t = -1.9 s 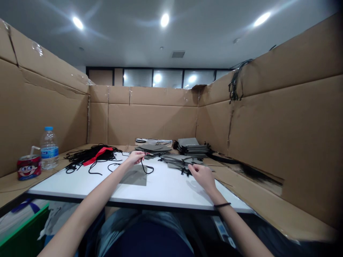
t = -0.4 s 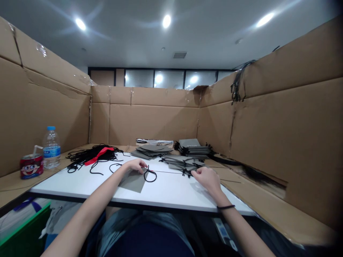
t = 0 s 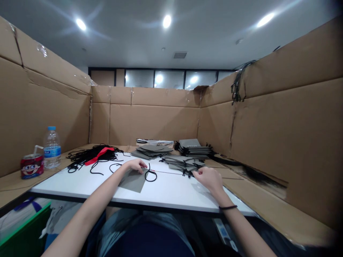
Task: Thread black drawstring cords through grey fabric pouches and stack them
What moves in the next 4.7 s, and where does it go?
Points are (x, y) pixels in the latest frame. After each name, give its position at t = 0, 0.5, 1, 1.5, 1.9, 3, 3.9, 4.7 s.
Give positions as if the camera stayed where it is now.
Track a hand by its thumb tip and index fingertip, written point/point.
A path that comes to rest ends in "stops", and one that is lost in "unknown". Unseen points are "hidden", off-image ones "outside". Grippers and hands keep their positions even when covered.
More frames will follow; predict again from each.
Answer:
black drawstring cord: (148, 176) (148, 176) (153, 176) (155, 178) stops
thin metal threading rod with red tip: (193, 175) (193, 175) (192, 178) (190, 179) (186, 176) (187, 174) (187, 175) (188, 177)
right hand: (196, 172)/(200, 179) (196, 172)/(200, 180) (187, 172)/(193, 181) (159, 174)/(159, 175) stops

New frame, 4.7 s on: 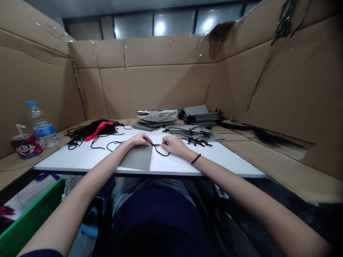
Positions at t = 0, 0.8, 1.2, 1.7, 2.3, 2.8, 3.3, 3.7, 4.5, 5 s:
thin metal threading rod with red tip: (195, 145) (195, 145) (195, 141) (195, 141) (195, 141) (196, 139) (196, 139) (196, 142) (200, 135) (197, 139)

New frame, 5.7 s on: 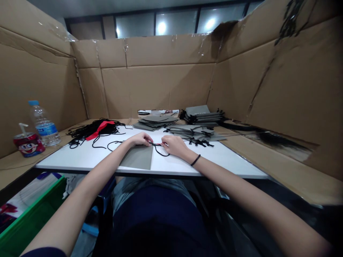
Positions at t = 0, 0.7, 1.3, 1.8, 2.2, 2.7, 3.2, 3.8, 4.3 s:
thin metal threading rod with red tip: (198, 139) (198, 139) (198, 140) (203, 136) (204, 137) (203, 135) (201, 137) (203, 134) (204, 134)

